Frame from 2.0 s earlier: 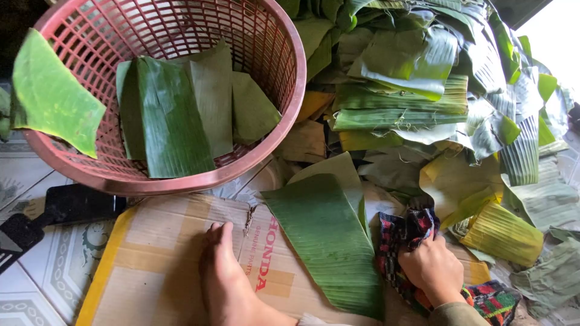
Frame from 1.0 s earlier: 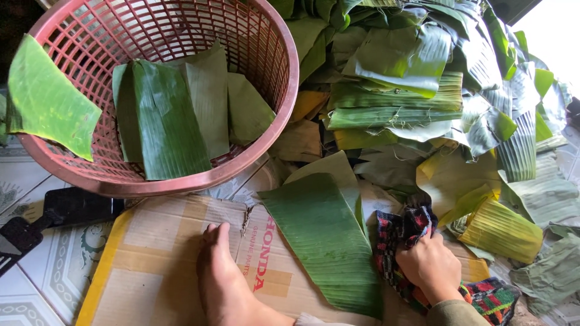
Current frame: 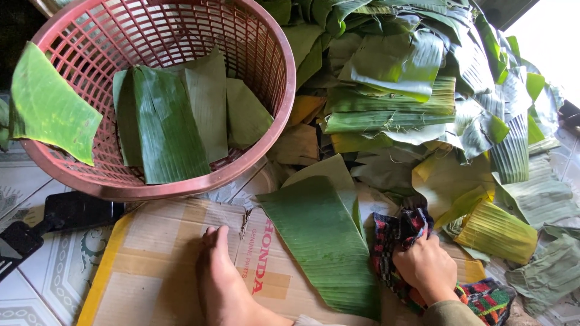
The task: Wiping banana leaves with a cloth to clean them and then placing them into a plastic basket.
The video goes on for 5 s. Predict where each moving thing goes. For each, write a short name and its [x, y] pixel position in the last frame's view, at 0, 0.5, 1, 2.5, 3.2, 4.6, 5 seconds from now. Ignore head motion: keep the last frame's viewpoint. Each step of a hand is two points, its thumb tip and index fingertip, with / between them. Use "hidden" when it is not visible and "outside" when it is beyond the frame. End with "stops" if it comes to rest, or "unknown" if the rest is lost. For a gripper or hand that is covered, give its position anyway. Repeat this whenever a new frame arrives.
left hand: [220, 236]/[223, 230] [222, 237]/[224, 229] [227, 244]/[224, 230] [216, 234]/[222, 227] [216, 235]/[224, 231] [241, 221]/[244, 215] [247, 225]/[248, 217]

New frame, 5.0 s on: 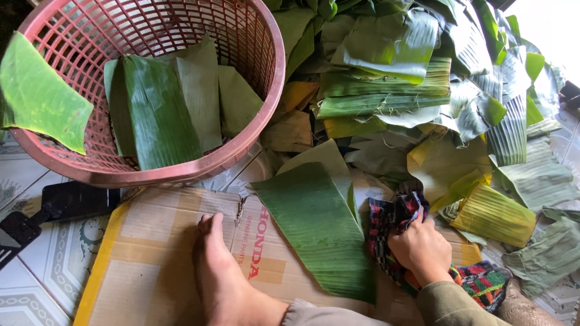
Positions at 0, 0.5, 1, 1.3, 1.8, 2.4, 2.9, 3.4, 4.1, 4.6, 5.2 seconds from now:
multicolored patterned cloth: [407, 233] [410, 233] [413, 232] [413, 232] [413, 233] [413, 233] [413, 234] [413, 229] [409, 246] [438, 260] [441, 256]
dark green banana leaf piece: [317, 227] [317, 227] [299, 216] [319, 251] [320, 256] [322, 259] [323, 266] [325, 257] [313, 238] [125, 87] [172, 126]
left hand: [245, 210]/[247, 203] [259, 256]/[262, 250] [223, 218]/[231, 222] [296, 248]/[285, 227] [273, 234]/[272, 195] [278, 241]/[280, 204] [284, 231]/[291, 226] [280, 233]/[278, 219] [281, 227]/[272, 215] [146, 119]/[146, 80] [258, 186]/[259, 188]
right hand: [399, 230]/[416, 222] [403, 228]/[419, 220] [407, 227]/[423, 220] [406, 229]/[423, 220] [404, 232]/[422, 227] [404, 231]/[419, 230] [403, 230]/[421, 228] [434, 224]/[437, 193] [396, 265]/[384, 250] [427, 265]/[455, 233] [445, 268]/[451, 238]

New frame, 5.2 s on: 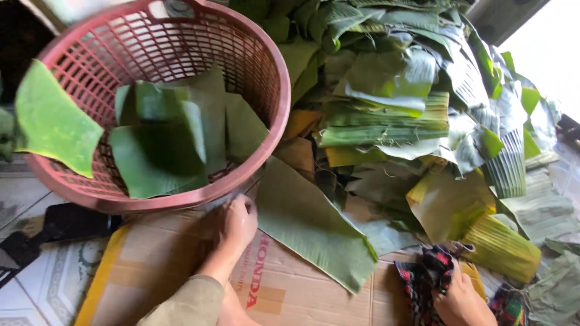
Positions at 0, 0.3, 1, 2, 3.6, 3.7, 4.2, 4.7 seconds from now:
multicolored patterned cloth: [433, 279] [430, 279] [388, 233] [436, 317] stops
pale gray-green banana leaf piece: [313, 222] [300, 235] [294, 255] [142, 93] [162, 130] stops
left hand: [251, 208]/[251, 209] [268, 216]/[248, 201] [282, 270]/[270, 272] [121, 173]/[73, 129] [230, 260]/[235, 259] stops
right hand: [437, 291]/[442, 260] [434, 287]/[452, 262] [381, 246]/[383, 226] [214, 267]/[200, 242] [214, 321]/[195, 318] [214, 288]/[194, 287] [212, 264]/[191, 264] [217, 261]/[193, 262]

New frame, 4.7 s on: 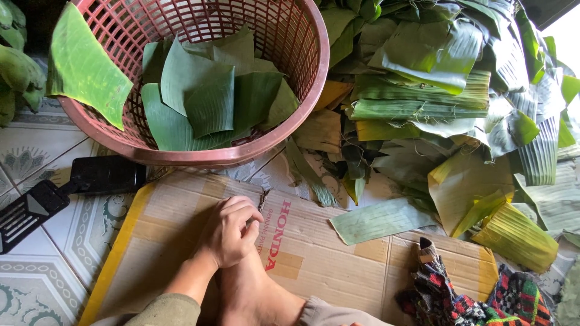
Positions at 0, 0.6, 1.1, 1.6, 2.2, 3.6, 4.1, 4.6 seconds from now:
multicolored patterned cloth: [462, 296] [462, 296] [462, 296] [462, 296] [462, 296] [462, 296] [505, 298] [540, 280]
narrow pale banana leaf strip: [381, 221] [381, 221] [381, 221] [381, 221] [381, 221] [381, 221] [395, 217] [397, 213]
left hand: [255, 226]/[259, 224] [253, 225]/[257, 223] [253, 225]/[256, 224] [253, 225]/[256, 223] [252, 224]/[256, 222] [255, 224]/[260, 221] [360, 246]/[357, 221] [439, 192]/[413, 176]

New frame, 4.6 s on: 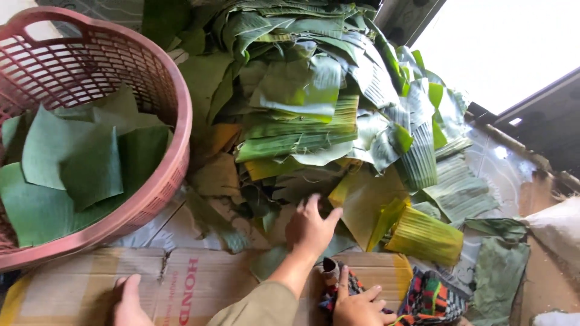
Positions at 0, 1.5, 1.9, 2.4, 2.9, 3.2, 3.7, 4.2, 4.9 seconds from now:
multicolored patterned cloth: [406, 297] [306, 320] [347, 296] [179, 266] [148, 290] [281, 317] [258, 286] [101, 262] [355, 317]
yellowish banana leaf piece: [369, 204] [222, 271] [257, 291] [247, 269] [296, 268] [223, 266] [235, 282] [234, 291] [53, 159]
left hand: [339, 212]/[317, 199] [173, 287]/[183, 279] [182, 291]/[193, 284] [206, 296]/[208, 299] [189, 290]/[193, 301] [176, 284]/[176, 277] outside/[236, 322] outside/[230, 321] [121, 284]/[133, 276]
right hand: [344, 295]/[347, 266] [352, 283]/[367, 255] [353, 290]/[362, 248] [341, 238]/[350, 225] [261, 300]/[266, 300] [336, 294]/[343, 260] [347, 267]/[351, 246] [241, 248]/[250, 241] [345, 285]/[358, 258]

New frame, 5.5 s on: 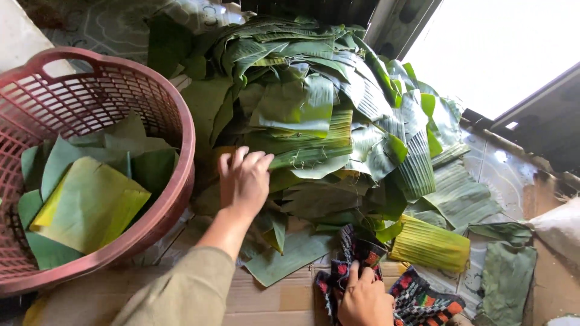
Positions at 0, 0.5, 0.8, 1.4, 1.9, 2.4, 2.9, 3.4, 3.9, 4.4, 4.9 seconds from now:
multicolored patterned cloth: [385, 283] [386, 286] [386, 286] [385, 283] [382, 280] [404, 287] [382, 275] stops
ribbed green banana leaf piece: [304, 156] [304, 156] [301, 154] [239, 310] [223, 313] [317, 309] [237, 260] [240, 261] [239, 260] [240, 261] [243, 263]
left hand: [266, 167]/[270, 154] [241, 204]/[242, 199] [259, 171]/[263, 165] outside/[214, 312] [144, 300]/[159, 300] outside/[223, 324] [214, 318]/[217, 291] outside/[206, 308] [200, 312]/[197, 292] [217, 320]/[215, 302] [203, 313]/[211, 298]
right hand: [343, 287]/[360, 262] [350, 287]/[361, 263] [345, 285]/[359, 262] [349, 285]/[362, 261] [342, 282]/[360, 260] [353, 271]/[360, 256] [347, 274]/[362, 252] [340, 269]/[362, 253] stops

